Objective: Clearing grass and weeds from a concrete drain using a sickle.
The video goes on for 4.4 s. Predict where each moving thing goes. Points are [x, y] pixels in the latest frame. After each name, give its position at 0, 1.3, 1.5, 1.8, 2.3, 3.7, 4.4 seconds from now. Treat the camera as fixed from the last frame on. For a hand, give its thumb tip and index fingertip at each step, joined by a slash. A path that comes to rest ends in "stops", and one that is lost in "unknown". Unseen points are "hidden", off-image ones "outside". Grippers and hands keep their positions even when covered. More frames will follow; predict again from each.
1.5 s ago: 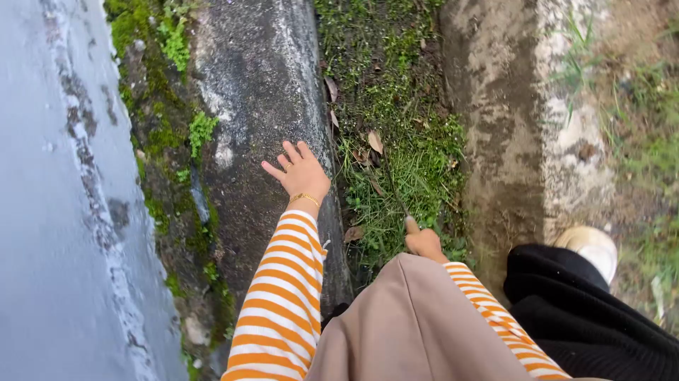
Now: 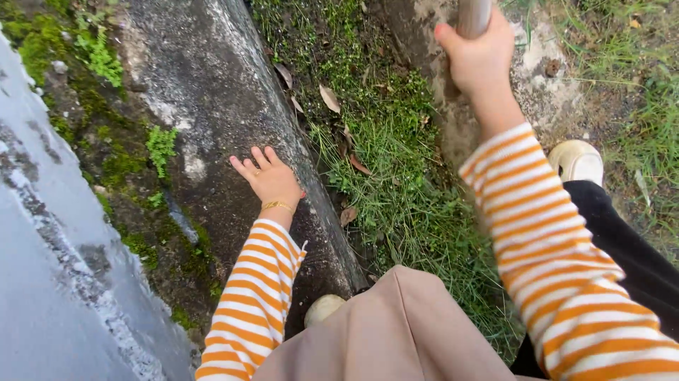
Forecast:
sickle with wooden handle: [474, 13] [429, 178] [420, 214] [426, 185] [504, 39] [427, 220] [456, 165]
left hand: [274, 168]/[266, 144] [275, 158]/[268, 130] [280, 156]/[273, 128] [282, 155]/[273, 137] [308, 197]/[273, 158] [296, 169]/[283, 139] [294, 167]/[282, 140]
right hand: [437, 27]/[464, 23] [436, 212]/[444, 219] [424, 235]/[434, 251] [434, 227]/[441, 224] [492, 89]/[505, 64] [429, 239]/[430, 258] [452, 189]/[455, 187]

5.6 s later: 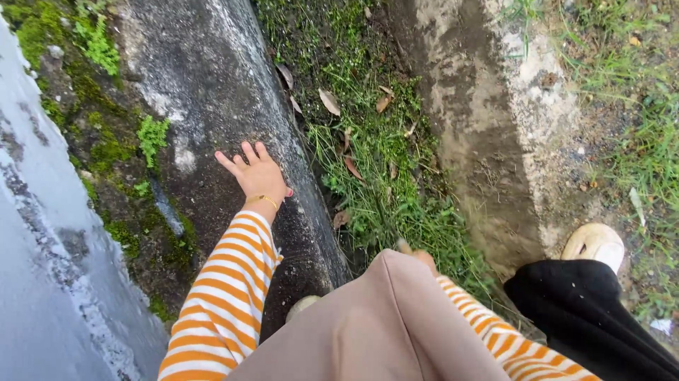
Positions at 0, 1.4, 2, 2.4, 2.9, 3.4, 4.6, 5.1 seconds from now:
sickle with wooden handle: [397, 233] [343, 163] [354, 182] [389, 174] [375, 201] [369, 208] [383, 265] [403, 200]
left hand: [271, 177]/[257, 141] [278, 169]/[267, 155] [268, 209]/[228, 177] [337, 190]/[303, 186] [380, 310]/[377, 309] [298, 327]/[296, 322] [282, 281]/[274, 256] [282, 277]/[278, 256]
right hand: [400, 253]/[407, 265] [359, 179]/[358, 162] [382, 183]/[379, 161] [397, 184]/[396, 174] [379, 198]/[387, 202] [401, 217]/[408, 198] [391, 303]/[398, 298] [393, 245]/[409, 238]

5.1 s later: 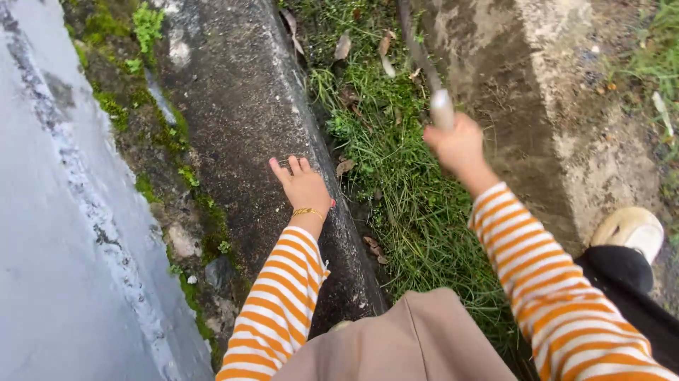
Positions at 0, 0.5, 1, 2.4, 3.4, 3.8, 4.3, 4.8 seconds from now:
sickle with wooden handle: [433, 80] [398, 216] [407, 22] [369, 182] [395, 188] [469, 79] [416, 166] [459, 91]
left hand: [310, 176]/[304, 159] [312, 176]/[303, 160] [311, 189]/[304, 162] [316, 182]/[306, 156] [308, 174]/[302, 153] [334, 177]/[294, 154] [324, 171]/[288, 154] [322, 171]/[290, 157]
right hand: [423, 131]/[440, 126] [407, 249]/[413, 246] [387, 68]/[397, 54] [384, 215]/[391, 214] [407, 225]/[410, 224] [464, 134]/[478, 123] [428, 208]/[430, 207] [458, 129]/[471, 137]

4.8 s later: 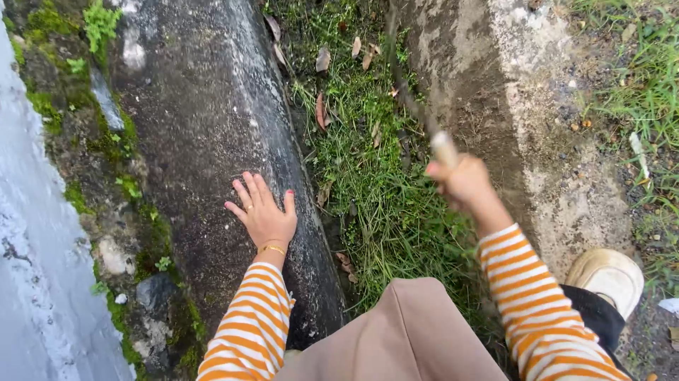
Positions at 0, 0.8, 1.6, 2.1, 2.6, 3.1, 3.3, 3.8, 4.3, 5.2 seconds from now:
sickle with wooden handle: [430, 125] [403, 228] [397, 214] [381, 170] [389, 224] [370, 222] [361, 150] [362, 222] [349, 114] [379, 89]
right hand: [425, 163]/[439, 172] [401, 262]/[410, 259] [400, 241]/[404, 242] [387, 216]/[394, 213] [393, 252]/[400, 249] [381, 252]/[383, 261] [373, 204]/[377, 199] [374, 262]/[383, 258] [367, 168]/[372, 162] [382, 143]/[400, 133]

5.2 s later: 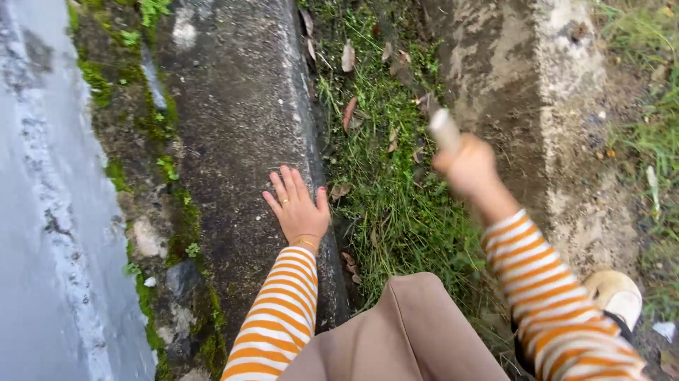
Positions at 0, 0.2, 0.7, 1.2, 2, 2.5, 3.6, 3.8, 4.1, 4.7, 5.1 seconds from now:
sickle with wooden handle: [433, 108] [577, 27] [427, 217] [588, 2] [507, 120] [455, 229] [426, 222] [393, 238] [511, 124] [410, 247] [482, 121]
right hand: [428, 161]/[446, 154] [542, 15]/[561, 14] [431, 262]/[435, 257] [549, 25]/[567, 10] [497, 180]/[506, 173] [455, 270]/[459, 269] [429, 271]/[432, 262] [416, 275]/[418, 267] [486, 165]/[501, 159] [412, 278]/[415, 280] [457, 164]/[470, 150]

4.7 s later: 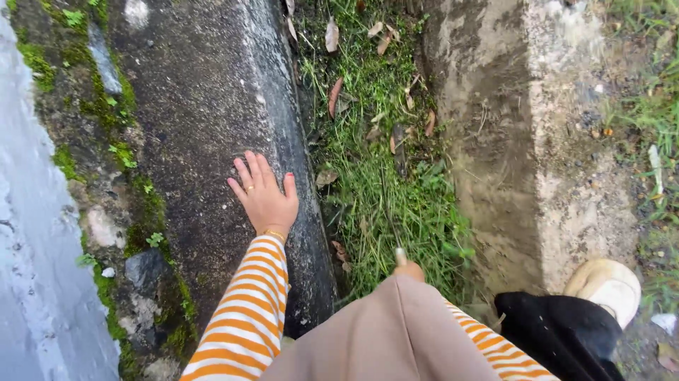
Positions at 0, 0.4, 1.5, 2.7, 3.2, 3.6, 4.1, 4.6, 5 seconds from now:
sickle with wooden handle: [394, 233] [450, 96] [386, 182] [390, 217] [405, 212] [413, 199] [437, 216] [421, 238] [420, 248]
left hand: [287, 171]/[257, 152] [286, 171]/[255, 152] [295, 175]/[262, 153] [343, 208]/[336, 198] [346, 227]/[343, 228] [387, 221]/[371, 216] [410, 249]/[387, 240] [374, 320]/[359, 315] [308, 332]/[281, 320]
right hand: [396, 264]/[400, 266] [425, 144]/[439, 129] [386, 216]/[396, 220] [386, 276]/[405, 280] [408, 230]/[417, 244] [419, 215]/[429, 228] [434, 218]/[439, 223] [421, 249]/[426, 249] [419, 260]/[423, 262]

